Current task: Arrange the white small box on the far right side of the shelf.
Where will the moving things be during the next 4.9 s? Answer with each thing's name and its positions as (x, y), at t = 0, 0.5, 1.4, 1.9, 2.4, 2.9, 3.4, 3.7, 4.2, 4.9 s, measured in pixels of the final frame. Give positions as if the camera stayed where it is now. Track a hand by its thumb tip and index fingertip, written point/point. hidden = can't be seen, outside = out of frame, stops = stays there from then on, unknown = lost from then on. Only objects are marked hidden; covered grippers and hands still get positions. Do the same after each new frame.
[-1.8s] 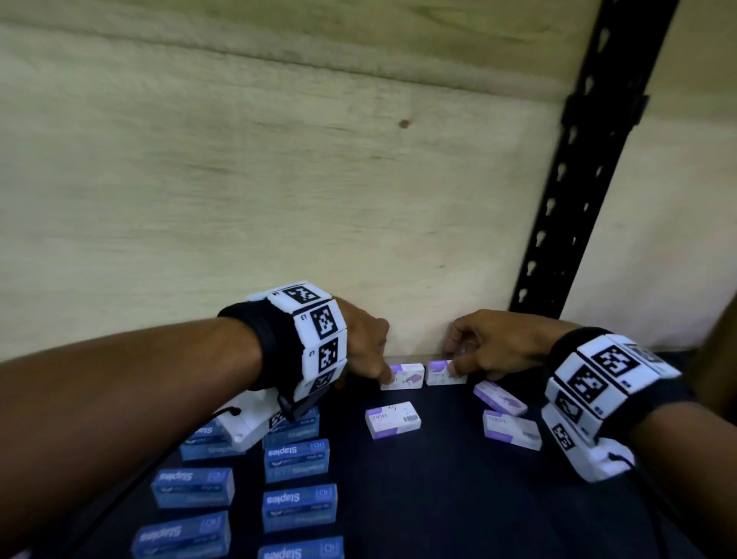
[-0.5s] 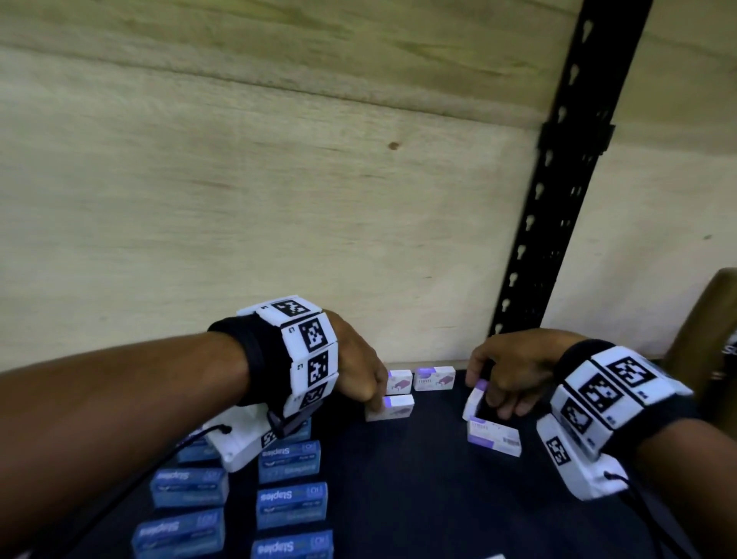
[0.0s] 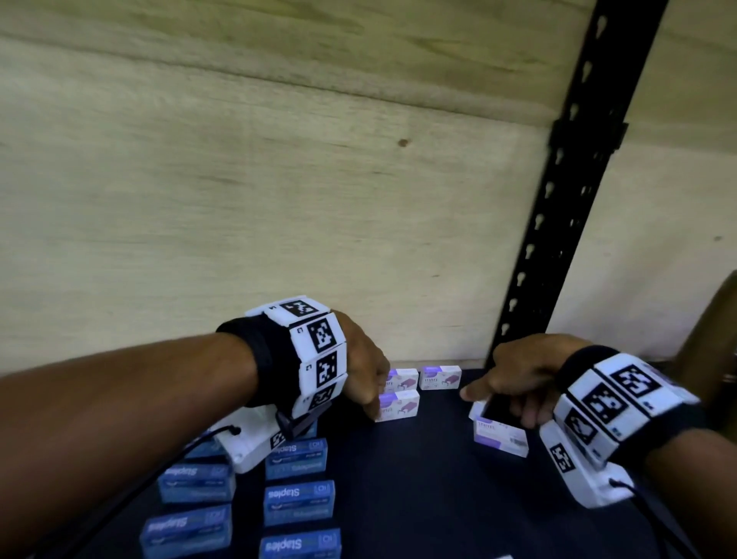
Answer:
small white and purple box: (397, 405) (405, 405) (412, 406) (424, 419) (445, 440) stops
small white and purple box: (478, 409) (487, 398) (461, 402) stops
small white and purple box: (501, 437) (501, 437) (501, 437) (494, 434) (500, 439) (494, 439) (489, 429) (489, 430) (480, 428) (477, 431)
small white and purple box: (504, 557) (504, 557) (504, 557) (504, 557) outside (460, 513) (443, 499) (432, 479) (421, 447) (433, 437)
left hand: (383, 411)/(373, 396) (396, 409)/(389, 391) (395, 425)/(381, 378) (448, 448)/(434, 421) outside (486, 528)/(511, 514) (436, 487)/(460, 489) (423, 477)/(414, 455) (415, 459)/(392, 437) (424, 429)/(425, 425)
right hand: (458, 397)/(501, 405) (495, 407)/(494, 394) (475, 412)/(477, 386) (506, 457)/(502, 425) (520, 476)/(511, 435) (520, 461)/(504, 437) (507, 439)/(502, 435) (514, 440)/(509, 435) (498, 435)/(497, 420) (490, 438)/(491, 424)

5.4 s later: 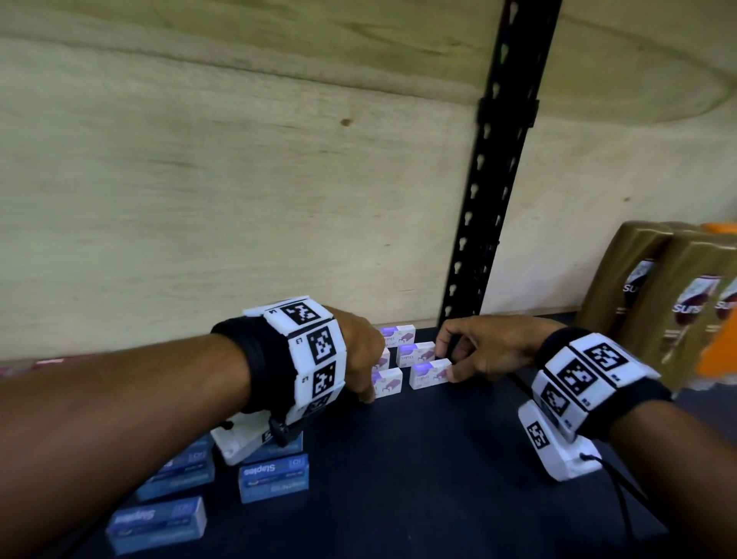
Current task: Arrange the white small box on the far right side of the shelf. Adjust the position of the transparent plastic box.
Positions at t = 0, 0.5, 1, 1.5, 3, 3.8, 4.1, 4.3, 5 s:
left hand: (372, 381)/(370, 366) (312, 342)/(293, 312) outside unknown
right hand: (444, 380)/(440, 360) (422, 349)/(432, 329) (34, 407)/(80, 371) outside unknown

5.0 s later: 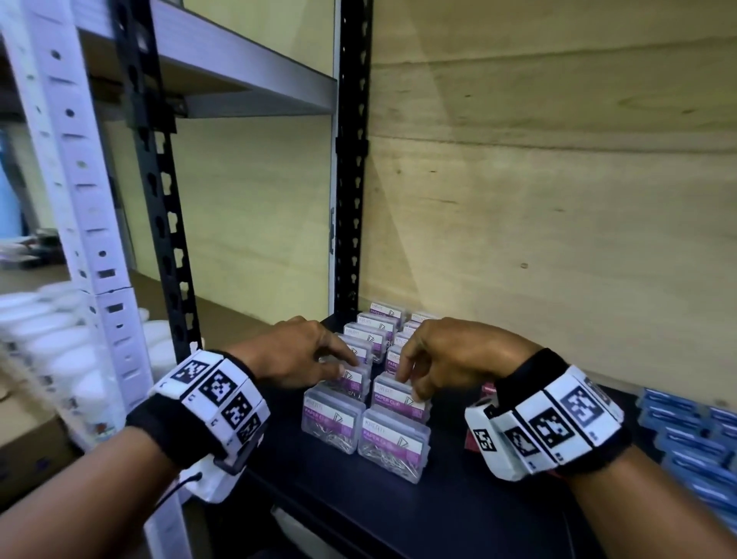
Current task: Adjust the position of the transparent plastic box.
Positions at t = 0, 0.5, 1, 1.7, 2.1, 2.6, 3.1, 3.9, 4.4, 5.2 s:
clear plastic paper clip box: (400, 399) (402, 410) (402, 411) (399, 410) (400, 410) (404, 415) stops
clear plastic paper clip box: (355, 350) (355, 350) (355, 350) (355, 350) (355, 350) (355, 350) (346, 357) (359, 374) stops
clear plastic paper clip box: (395, 361) (395, 361) (395, 361) (395, 361) (395, 361) (406, 370) (406, 371) (411, 387) (411, 395) (411, 399)
clear plastic paper clip box: (403, 341) (403, 341) (403, 341) (403, 341) (403, 341) hidden hidden hidden hidden (413, 354)
left hand: (348, 372)/(363, 363) (350, 385)/(373, 380) (345, 390)/(375, 379) (340, 424)/(371, 379) (344, 429)/(369, 381) (344, 332)/(352, 328) (344, 340)/(357, 338) (356, 366)/(366, 364) (361, 374)/(370, 370) (356, 317)/(366, 313)
right hand: (410, 398)/(395, 383) (414, 415)/(397, 397) (416, 421)/(398, 404) (392, 443)/(394, 403) (389, 440)/(391, 405) (409, 361)/(403, 346) (415, 366)/(404, 353) (418, 386)/(403, 370) (419, 399)/(403, 383) (419, 343)/(415, 336)

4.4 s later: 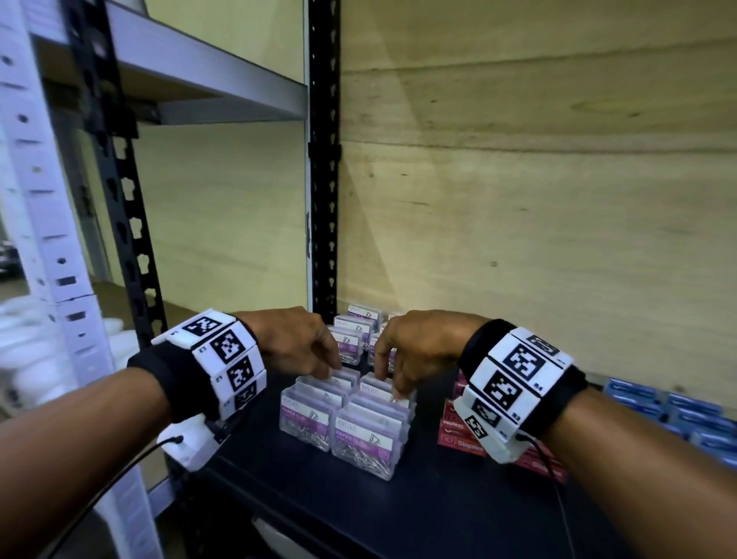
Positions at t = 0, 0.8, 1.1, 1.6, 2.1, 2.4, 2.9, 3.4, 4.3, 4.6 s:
clear plastic paper clip box: (347, 345) (347, 345) (340, 344) (342, 348) (345, 360) (348, 364) (348, 368) stops
clear plastic paper clip box: hidden (389, 354) (391, 355) (392, 360) (391, 373) (392, 379) (394, 383) stops
clear plastic paper clip box: (354, 326) (354, 326) (354, 326) (354, 326) (354, 326) (354, 326) (354, 326) (354, 326) (354, 335) (356, 344)
clear plastic paper clip box: (385, 330) (385, 330) (385, 330) (385, 330) (385, 330) (385, 330) (385, 330) (385, 330) (397, 338) (397, 348)
left hand: (335, 374)/(345, 370) (332, 318)/(342, 314) (337, 327)/(347, 325) (344, 331)/(348, 331) (349, 342)/(352, 345) (350, 349)/(351, 353) (349, 356)/(352, 360) (355, 348)/(353, 356) (356, 320)/(365, 318) (359, 327)/(368, 327)
right hand: (392, 397)/(378, 382) (393, 342)/(390, 335) (390, 342)/(385, 330) (398, 349)/(389, 340) (401, 365)/(387, 353) (403, 373)/(388, 360) (403, 384)/(387, 371) (399, 367)/(390, 368) (401, 336)/(393, 326) (402, 344)/(394, 334)

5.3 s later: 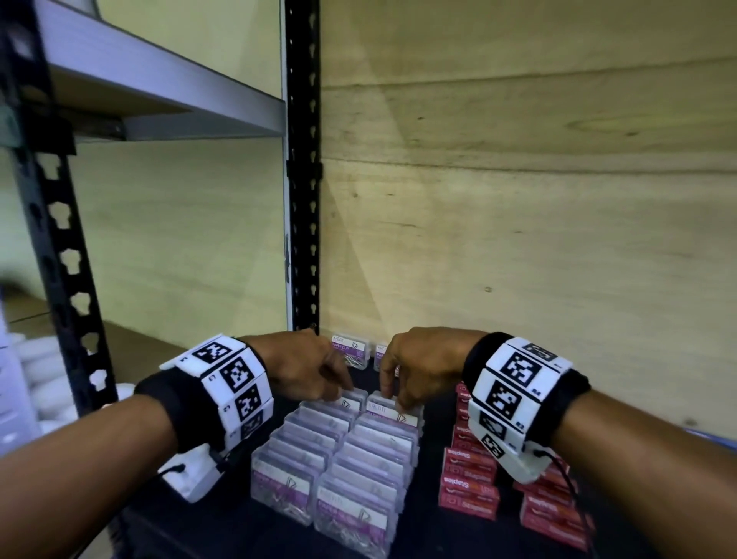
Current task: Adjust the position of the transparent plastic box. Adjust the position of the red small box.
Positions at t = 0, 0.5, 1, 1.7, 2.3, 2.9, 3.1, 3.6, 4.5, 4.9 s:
clear plastic paper clip box: (350, 350) (350, 350) (350, 350) (351, 349) (353, 366) (349, 389) (350, 390) (353, 392) hidden hidden
clear plastic paper clip box: (380, 355) (380, 355) (380, 355) (394, 357) (396, 376) (398, 397) (398, 401) (399, 404) stops
left hand: (346, 391)/(358, 390) (343, 399)/(357, 398) (355, 375)/(355, 380) (349, 338)/(363, 330) (353, 358)/(366, 352) (351, 382)/(363, 380) (350, 387)/(363, 383) (354, 389)/(365, 384) (441, 402)/(429, 395) (477, 499)/(483, 466)
right hand: (398, 406)/(385, 396) (398, 419)/(382, 406) (396, 390)/(389, 397) (400, 354)/(389, 339) (400, 374)/(391, 359) (402, 393)/(388, 376) (403, 399)/(388, 386) (406, 401)/(386, 391) (468, 411)/(471, 407) (570, 513)/(564, 500)

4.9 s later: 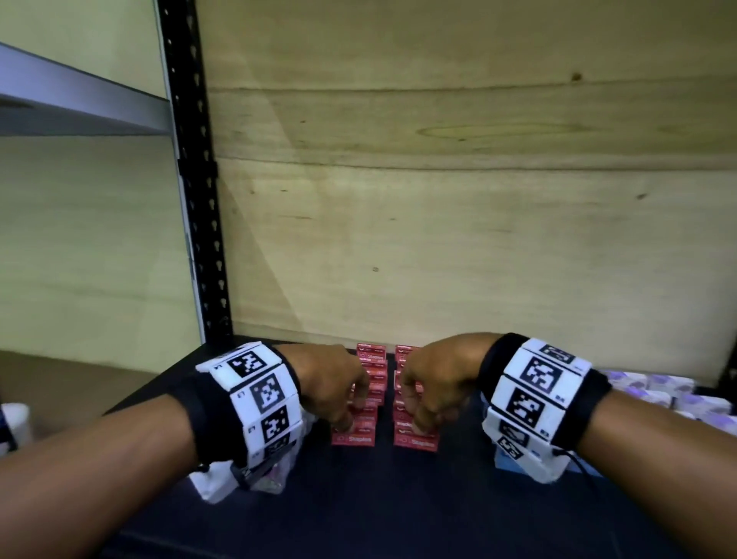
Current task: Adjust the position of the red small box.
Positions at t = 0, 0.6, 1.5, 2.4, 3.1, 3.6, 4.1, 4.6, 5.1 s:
small red staples box: (354, 435) (372, 454) (376, 479) (374, 485) (370, 490) stops
small red staples box: (416, 438) (435, 452) (426, 488) (426, 495) stops
small red staples box: (363, 413) (363, 413) (363, 413) (363, 413) (363, 413) (359, 422) (354, 432) (359, 437) (363, 462)
small red staples box: (407, 415) (407, 415) (407, 415) (407, 415) (407, 415) (413, 415) (416, 422) (427, 440) (432, 472)
left hand: (355, 429)/(363, 406) (369, 450)/(377, 440) (371, 483)/(386, 463) (371, 486)/(369, 426) (351, 393)/(354, 383) unknown
right hand: (421, 425)/(420, 419) (448, 441)/(445, 446) (435, 490)/(426, 481) (436, 483)/(433, 455) (432, 402)/(431, 393) (421, 406)/(420, 399) (429, 414)/(427, 411) (441, 431)/(437, 430) (446, 468)/(441, 470)

